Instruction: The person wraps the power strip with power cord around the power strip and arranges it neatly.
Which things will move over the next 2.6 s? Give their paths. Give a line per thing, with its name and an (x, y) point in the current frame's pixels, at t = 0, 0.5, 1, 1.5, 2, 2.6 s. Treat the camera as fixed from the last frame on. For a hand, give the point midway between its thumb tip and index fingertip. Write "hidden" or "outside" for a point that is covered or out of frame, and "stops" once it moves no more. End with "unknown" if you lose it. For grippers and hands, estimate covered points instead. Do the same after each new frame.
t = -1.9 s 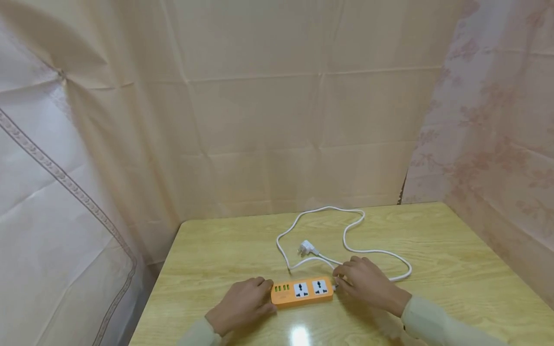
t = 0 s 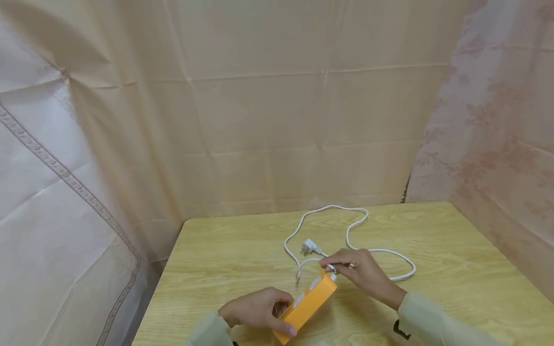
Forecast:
orange power strip with white cord: (306, 305) (309, 300) (307, 287) (307, 280) (305, 274) (299, 271)
left hand: (295, 324) (305, 323) (306, 306) (302, 295) (301, 290) (293, 286)
right hand: (327, 266) (320, 265) (320, 272) (318, 273) (319, 276) (315, 285)

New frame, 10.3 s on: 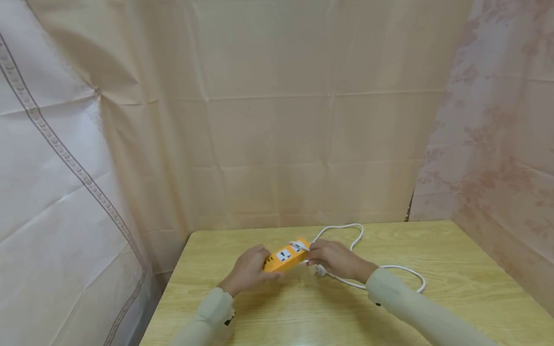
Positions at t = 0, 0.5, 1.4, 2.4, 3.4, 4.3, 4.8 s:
orange power strip with white cord: (287, 257) (292, 272) (297, 279) (302, 281) (298, 252) (301, 257) (288, 247)
left hand: (280, 270) (283, 282) (287, 290) (293, 289) (291, 259) (294, 275) (285, 264)

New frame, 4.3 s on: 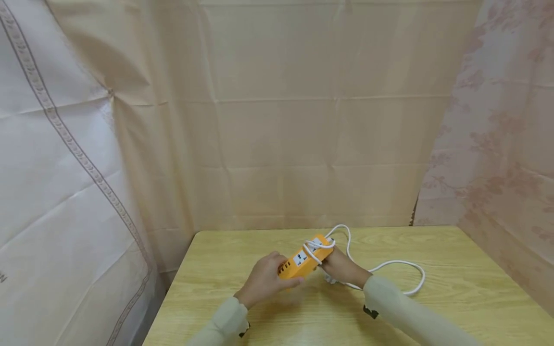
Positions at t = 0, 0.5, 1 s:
orange power strip with white cord: (306, 259) (292, 248) (286, 246)
left hand: (299, 276) (290, 265) (281, 261)

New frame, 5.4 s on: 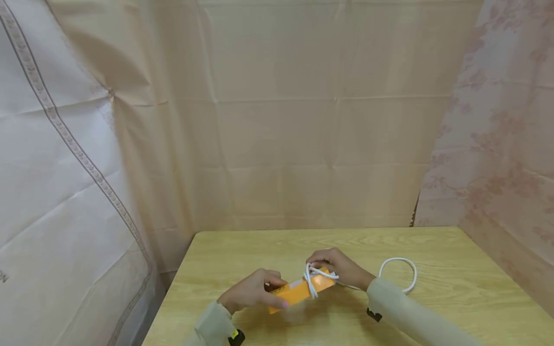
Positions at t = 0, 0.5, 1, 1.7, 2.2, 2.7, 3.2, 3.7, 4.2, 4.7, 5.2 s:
orange power strip with white cord: (300, 289) (301, 289) (301, 286) (299, 271) (298, 267) (299, 270) (295, 264) (289, 259) (289, 260) (287, 259) (281, 254)
left hand: (292, 297) (294, 299) (293, 293) (293, 280) (293, 274) (294, 275) (293, 271) (289, 267) (286, 267) (284, 267) (280, 265)

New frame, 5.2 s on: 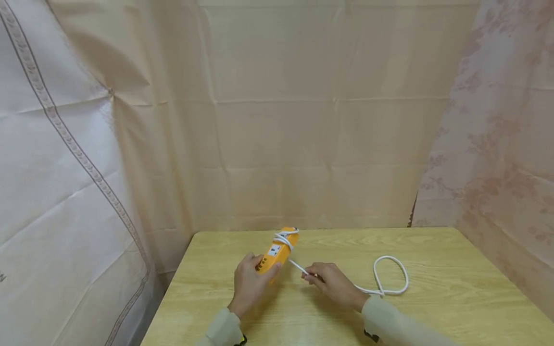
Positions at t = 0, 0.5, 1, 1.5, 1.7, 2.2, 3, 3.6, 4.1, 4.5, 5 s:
orange power strip with white cord: (278, 253) (280, 256) (285, 273) (286, 283) (286, 283) (286, 292) (289, 304) (288, 312) (289, 319) (294, 316) (299, 307)
left hand: (277, 263) (277, 266) (281, 281) (282, 292) (282, 292) (281, 302) (277, 312) (272, 317) (273, 322) (279, 319) (286, 308)
right hand: (304, 278) (304, 278) (304, 281) (302, 285) (301, 285) (300, 287) (304, 293) (303, 292) (301, 292) (300, 290) (303, 285)

